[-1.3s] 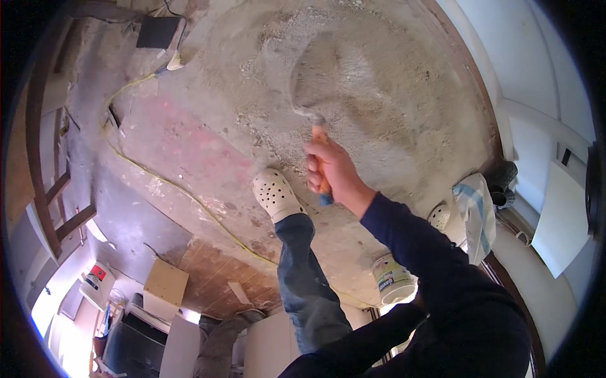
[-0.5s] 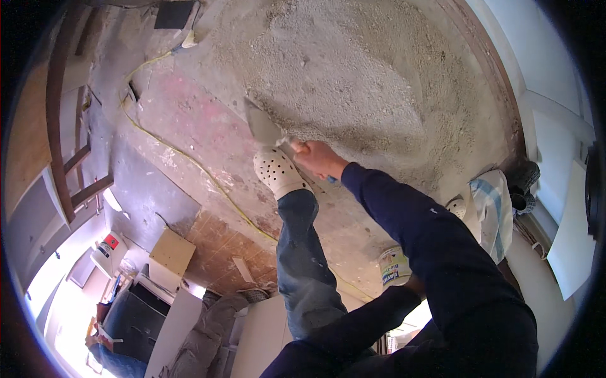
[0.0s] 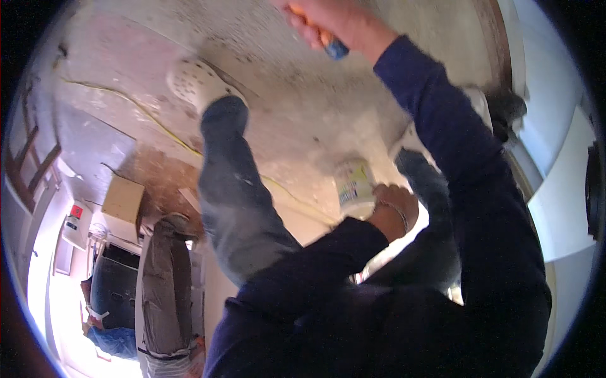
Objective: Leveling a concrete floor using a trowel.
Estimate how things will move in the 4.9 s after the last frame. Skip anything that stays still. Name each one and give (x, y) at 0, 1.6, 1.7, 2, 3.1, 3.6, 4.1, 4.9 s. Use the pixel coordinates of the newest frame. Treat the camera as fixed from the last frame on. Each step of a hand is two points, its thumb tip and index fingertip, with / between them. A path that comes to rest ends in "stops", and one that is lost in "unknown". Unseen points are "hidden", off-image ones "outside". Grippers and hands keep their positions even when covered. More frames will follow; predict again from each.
trowel with orange and blue handle: (299, 11) (289, 14) (317, 12) (378, 101) (395, 96) (388, 104) (406, 96) (345, 111)
left hand: (409, 207)/(403, 201) (352, 203)/(349, 191) (331, 191)/(322, 174) (246, 200)/(220, 169) unknown
right hand: outside/(292, 18) (303, 30)/(314, 35) (309, 30)/(318, 39) (381, 111)/(379, 119) (377, 109)/(377, 111) (364, 117)/(358, 122) (389, 112)/(391, 110) (336, 129)/(342, 122)

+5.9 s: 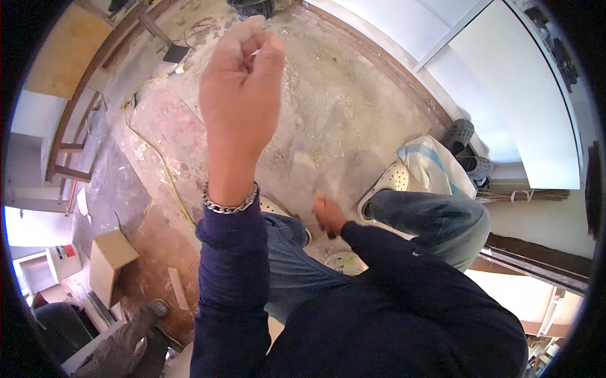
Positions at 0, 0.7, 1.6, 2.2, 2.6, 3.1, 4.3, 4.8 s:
trowel with orange and blue handle: (311, 183) (319, 138) (305, 144) (317, 152) (310, 141) (312, 120) (381, 81) (371, 98)
left hand: (279, 42)/(265, 25) (239, 35)/(231, 28) (226, 33)/(220, 25) (224, 30)/(224, 24) (229, 28)/(221, 23) (205, 42)/(202, 38) (259, 107)/(252, 103) (264, 92)/(257, 84)
right hand: (314, 197)/(317, 207) (325, 145)/(326, 154) (309, 155)/(313, 161) (316, 166)/(316, 176) (297, 157)/(302, 164) (312, 127)/(313, 132) (406, 91)/(412, 92) (388, 101)/(385, 99)

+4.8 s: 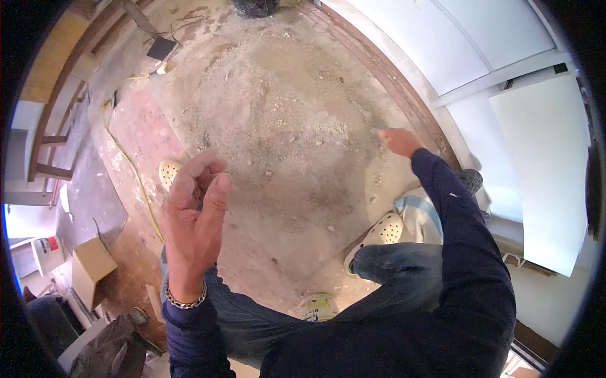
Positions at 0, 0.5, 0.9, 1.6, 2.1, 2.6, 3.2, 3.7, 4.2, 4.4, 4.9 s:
trowel with orange and blue handle: (371, 131) (356, 141) (384, 138) (324, 125) (369, 131) (352, 114) (359, 124) (339, 117) (342, 128) (360, 124) (380, 92)
left hand: (220, 180)/(214, 158) (247, 173)/(239, 154) (226, 191)/(217, 167) (200, 188)/(194, 167) (213, 188)/(205, 167) (176, 196)/(173, 175) (204, 194)/(201, 176) (179, 197)/(176, 177) (206, 183)/(200, 167) (209, 184)/(204, 167) (184, 196)/(183, 179)
right hand: (390, 139)/(387, 135) (384, 146)/(380, 141) (408, 141)/(408, 137) (351, 124)/(355, 124) (402, 135)/(402, 132) (370, 120)/(366, 115) (393, 129)/(395, 129) (363, 119)/(364, 117) (374, 131)/(375, 129) (392, 129)/(395, 126) (396, 108)/(396, 106)

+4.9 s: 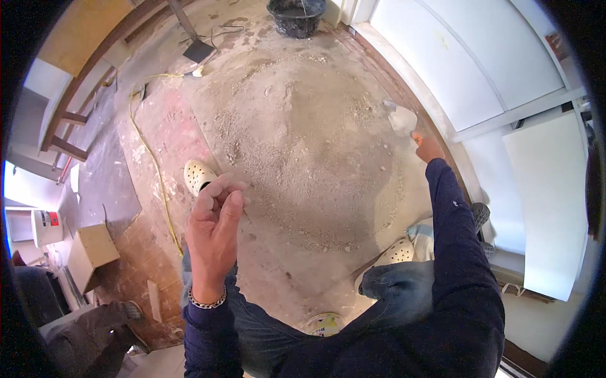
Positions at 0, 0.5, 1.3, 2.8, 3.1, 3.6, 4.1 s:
trowel with orange and blue handle: (407, 126) (359, 141) (390, 162) (206, 194) (224, 249) (266, 179) (297, 180)
left hand: (237, 194)/(236, 179) (255, 178)/(249, 166) (236, 181)/(234, 167) (207, 208)/(202, 228) (231, 257)/(226, 259) (261, 188)/(255, 198) (281, 201)/(283, 188)
right hand: (420, 142)/(420, 141) (388, 155)/(388, 153) (402, 175)/(402, 171) (531, 231)/(527, 188) (541, 222)/(536, 198) (542, 218)/(535, 198) (520, 209)/(511, 194)

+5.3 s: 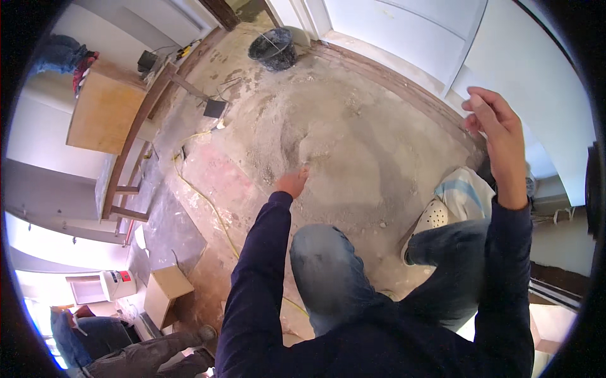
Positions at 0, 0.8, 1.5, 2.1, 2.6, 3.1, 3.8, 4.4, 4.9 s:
trowel with orange and blue handle: (306, 162) (264, 220) (310, 151) (297, 173) (279, 188) (309, 155) (259, 217) (298, 155) (301, 152)
left hand: (307, 172)/(301, 173) (271, 231)/(270, 240) (310, 162)/(307, 161) (295, 192)/(292, 191) (285, 207)/(276, 208) (309, 169)/(302, 167) (260, 222)/(263, 237) (303, 164)/(299, 171) (300, 179)/(290, 170)
right hand: (478, 96)/(470, 90) (488, 109)/(481, 102) (475, 96)/(468, 90) (475, 99)/(470, 95) (493, 102)/(486, 98) (469, 88)/(462, 85) (483, 103)/(477, 98) (429, 79)/(426, 77) (363, 93)/(365, 92)

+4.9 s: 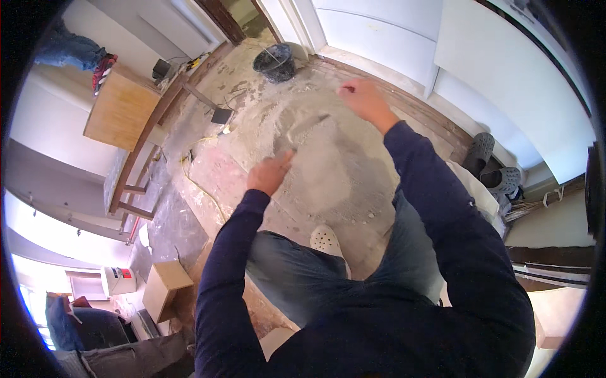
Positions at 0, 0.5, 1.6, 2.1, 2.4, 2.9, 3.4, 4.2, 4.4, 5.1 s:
trowel with orange and blue handle: (295, 140) (298, 135) (376, 105) (348, 123) (356, 127) (382, 94) (338, 116) (375, 94) (344, 110) (335, 119)
left hand: (294, 161)/(286, 155) (319, 146)/(315, 148) (324, 179)/(322, 165) (330, 176)/(326, 170) (327, 174)/(324, 167) (319, 179)/(316, 169) (319, 172)/(316, 168) (314, 175)/(310, 169) (315, 170)/(312, 164) (305, 166)/(300, 160)
right hand: (341, 88)/(345, 88) (304, 130)/(312, 148) (384, 110)/(390, 107) (363, 120)/(362, 118) (378, 128)/(375, 125) (391, 93)/(395, 93) (350, 109)/(351, 107) (391, 91)/(394, 89) (358, 102)/(362, 101) (357, 110)/(354, 108)

